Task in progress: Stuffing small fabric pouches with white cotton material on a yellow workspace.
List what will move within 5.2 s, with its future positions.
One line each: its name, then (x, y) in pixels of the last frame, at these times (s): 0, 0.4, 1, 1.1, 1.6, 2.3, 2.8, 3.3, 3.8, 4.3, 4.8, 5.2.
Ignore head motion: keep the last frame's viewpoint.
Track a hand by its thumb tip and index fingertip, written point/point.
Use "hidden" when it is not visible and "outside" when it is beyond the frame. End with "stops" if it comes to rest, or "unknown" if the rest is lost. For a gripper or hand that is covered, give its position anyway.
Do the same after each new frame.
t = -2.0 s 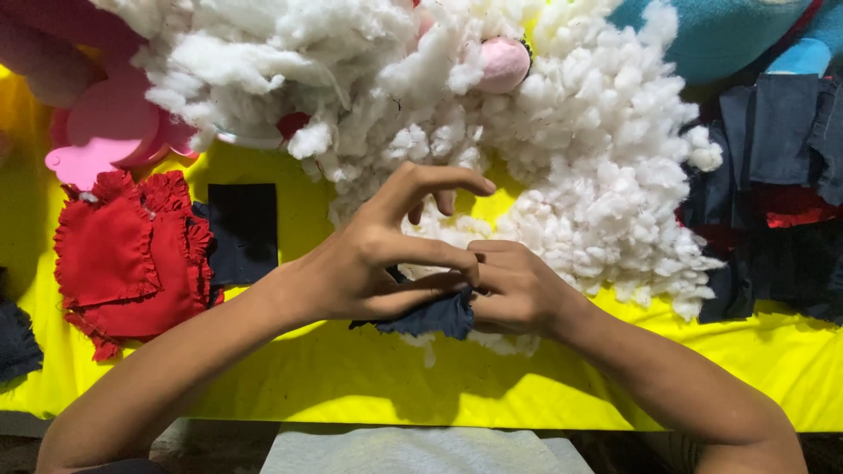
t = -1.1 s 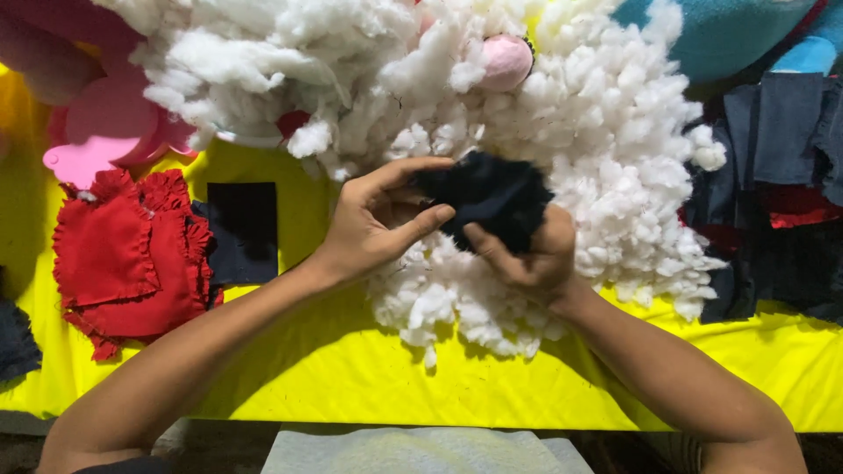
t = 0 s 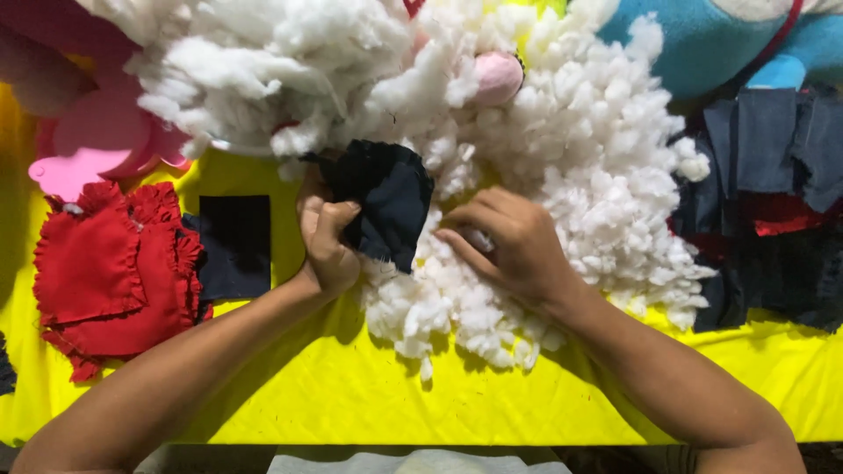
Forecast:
dark navy fabric pouch: (382, 201) (399, 227) (423, 208) (422, 207) (420, 194) (418, 199) (421, 207) (421, 228) (426, 232) (428, 224) (424, 209) (416, 214)
small white cotton tuft: hidden (471, 198) (474, 200) (476, 197) (499, 217) (481, 216) hidden hidden hidden hidden hidden hidden
left hand: (355, 195)/(350, 208) (359, 224)/(362, 228) (379, 199)/(389, 188) (379, 199)/(388, 186) (388, 187)/(392, 208) (386, 203)/(389, 212) (417, 219)/(401, 175) (443, 239)/(438, 214) (435, 221)/(440, 222) (428, 225)/(424, 236) (435, 212)/(415, 233) (438, 228)/(434, 224)
right hand: (441, 231)/(448, 223) (465, 208)/(467, 187) (481, 204)/(481, 188) (483, 199)/(483, 185) (474, 213)/(495, 215) (484, 215)/(481, 197) (468, 213)/(473, 205) (459, 232)/(482, 192) (460, 234)/(468, 201) (463, 226)/(474, 226) (471, 211)/(472, 207) (468, 224)/(490, 175)

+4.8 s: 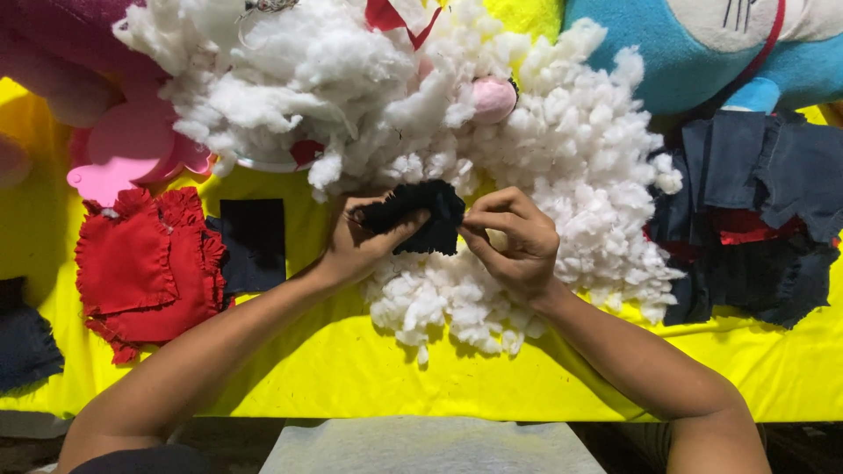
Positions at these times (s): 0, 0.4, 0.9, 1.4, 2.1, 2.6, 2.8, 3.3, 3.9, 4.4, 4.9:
dark navy fabric pouch: (421, 216) (415, 220) (411, 228) (427, 220) (440, 220) (443, 235) (446, 231) (447, 226) (446, 230) (446, 227) (446, 241)
left hand: (432, 218)/(414, 235) (434, 233)/(430, 229) (431, 237)/(431, 237) (426, 227)/(434, 210) (428, 219)/(427, 213) (437, 231)/(440, 230) (433, 221)/(441, 220) stops
right hand: (463, 220)/(463, 217) (461, 228)/(480, 188) (459, 229)/(489, 169) (461, 235)/(491, 168) (467, 241)/(506, 195) (440, 256)/(433, 248) (442, 253)/(441, 242) (450, 249)/(443, 231) (447, 250)/(446, 249) (452, 247)/(458, 247) (442, 256)/(454, 258)

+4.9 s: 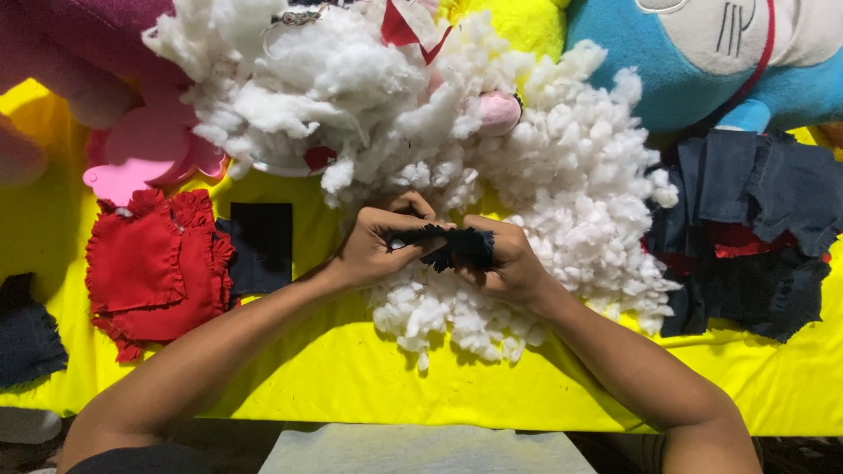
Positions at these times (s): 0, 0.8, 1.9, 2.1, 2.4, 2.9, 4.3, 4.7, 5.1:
dark navy fabric pouch: (452, 246) (451, 242) (455, 242) (456, 245) (451, 235) (452, 239) (406, 210) (413, 216) (439, 260)
left hand: (440, 233)/(451, 226) (438, 224)/(451, 220) (440, 229)/(451, 216) (442, 236)/(451, 222) (437, 225)/(447, 222) (439, 227)/(447, 237) (365, 207)/(388, 210) (394, 213)/(406, 216) (440, 235)/(432, 252)
right hand: (448, 260)/(458, 263) (448, 255)/(454, 262) (447, 257)/(442, 243) (437, 259)/(430, 242) (451, 256)/(447, 243) (455, 260)/(445, 245) (460, 218)/(457, 190) (491, 234)/(496, 222) (473, 226)/(469, 224)

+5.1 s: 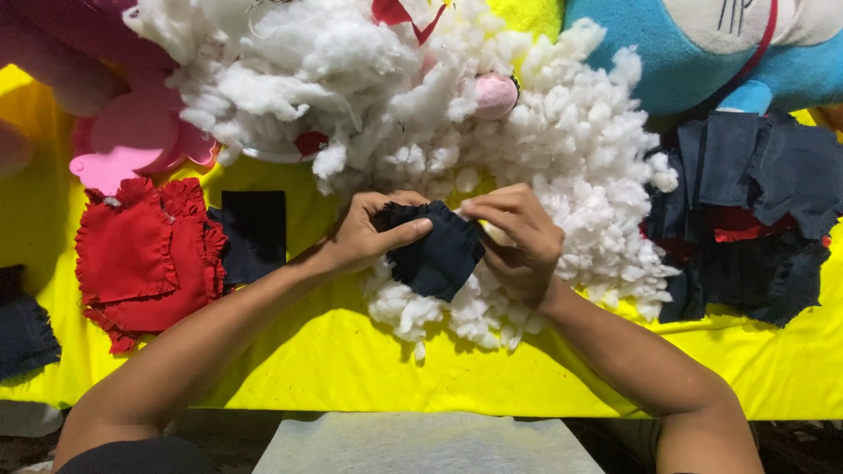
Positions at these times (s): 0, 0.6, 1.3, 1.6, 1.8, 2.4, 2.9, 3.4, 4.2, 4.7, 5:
dark navy fabric pouch: (433, 248) (427, 212) (424, 214) (427, 209) (429, 208) (436, 210) (440, 216) (439, 227) (443, 230) (445, 226) (448, 224)
left hand: (434, 221)/(426, 239) (408, 180)/(417, 198) (406, 194)/(418, 207) (408, 192)/(417, 207) (411, 196)/(414, 217) (415, 211)/(423, 206) (422, 215)/(426, 220) (441, 203)/(440, 228) (432, 213)/(441, 239) (431, 218)/(434, 233) (437, 219)/(430, 243)
right hand: (467, 212)/(463, 210) (479, 245)/(477, 221) (465, 228)/(464, 228) (455, 238)/(468, 225) (463, 222)/(472, 220) (458, 224)/(467, 211) (456, 228)/(450, 233) (458, 241)/(458, 243) (447, 242)/(448, 246) (446, 239)/(452, 240) (447, 236)/(448, 234)

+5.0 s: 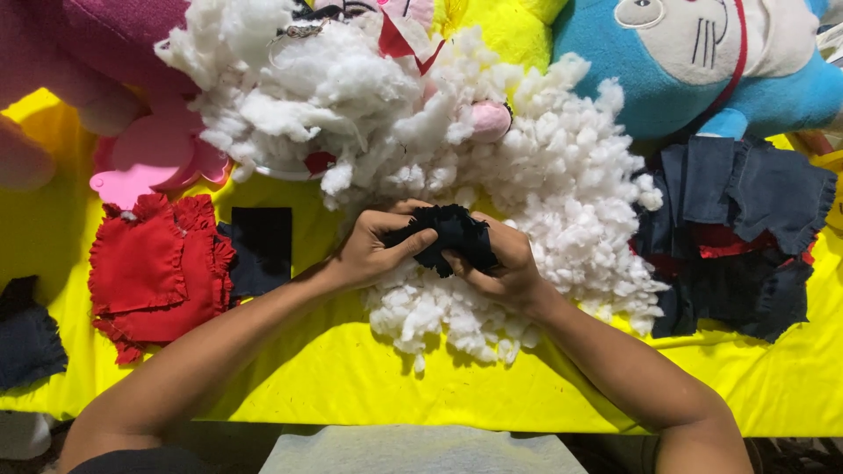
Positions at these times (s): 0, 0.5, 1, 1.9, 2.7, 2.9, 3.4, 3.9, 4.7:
left hand: (437, 232)/(430, 255) (433, 232)/(443, 239) (434, 232)/(445, 240) (433, 232)/(446, 244) (434, 241)/(450, 240) (432, 239)/(453, 224) (429, 224)/(436, 246) (428, 219)/(418, 254) (419, 221)/(428, 234)
right hand: (446, 249)/(448, 246) (440, 263)/(434, 245) (445, 267)/(430, 250) (444, 268)/(430, 254) (445, 268)/(435, 251) (451, 268)/(440, 260) (457, 265)/(454, 249) (460, 257)/(457, 253) (455, 255)/(453, 248)

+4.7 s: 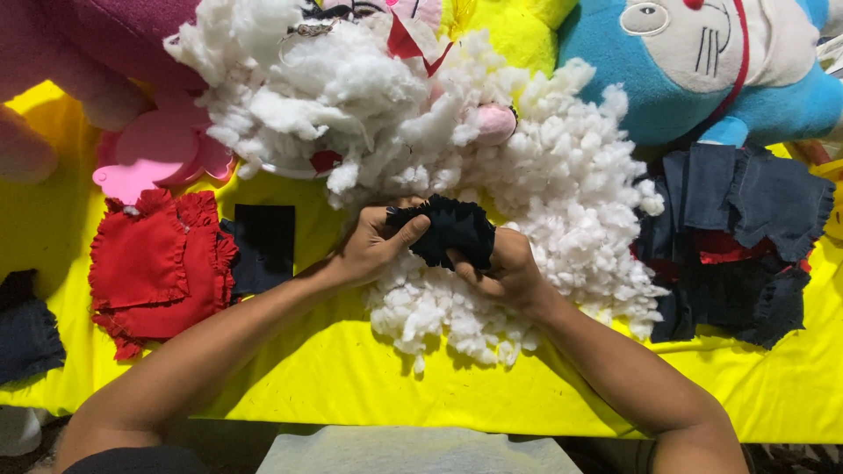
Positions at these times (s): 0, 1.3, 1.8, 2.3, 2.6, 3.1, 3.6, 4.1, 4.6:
dark navy fabric pouch: (450, 232) (419, 256) (425, 242) (426, 227) (430, 232) (438, 232) (449, 240) (448, 222) (447, 229)
left hand: (423, 223)/(432, 236) (417, 213)/(433, 229) (410, 202)/(416, 217) (418, 190)/(436, 216) (413, 197)/(415, 233) (423, 203)/(428, 226) (439, 224)/(440, 222) (437, 213)/(440, 207) (440, 217)/(443, 211)
right hand: (458, 257)/(456, 250) (469, 228)/(472, 221) (498, 218)/(498, 212) (466, 251)/(469, 249) (464, 247)/(481, 238) (460, 245)/(478, 247) (468, 236)/(486, 245) (489, 242)/(466, 208) (463, 237)/(459, 234)

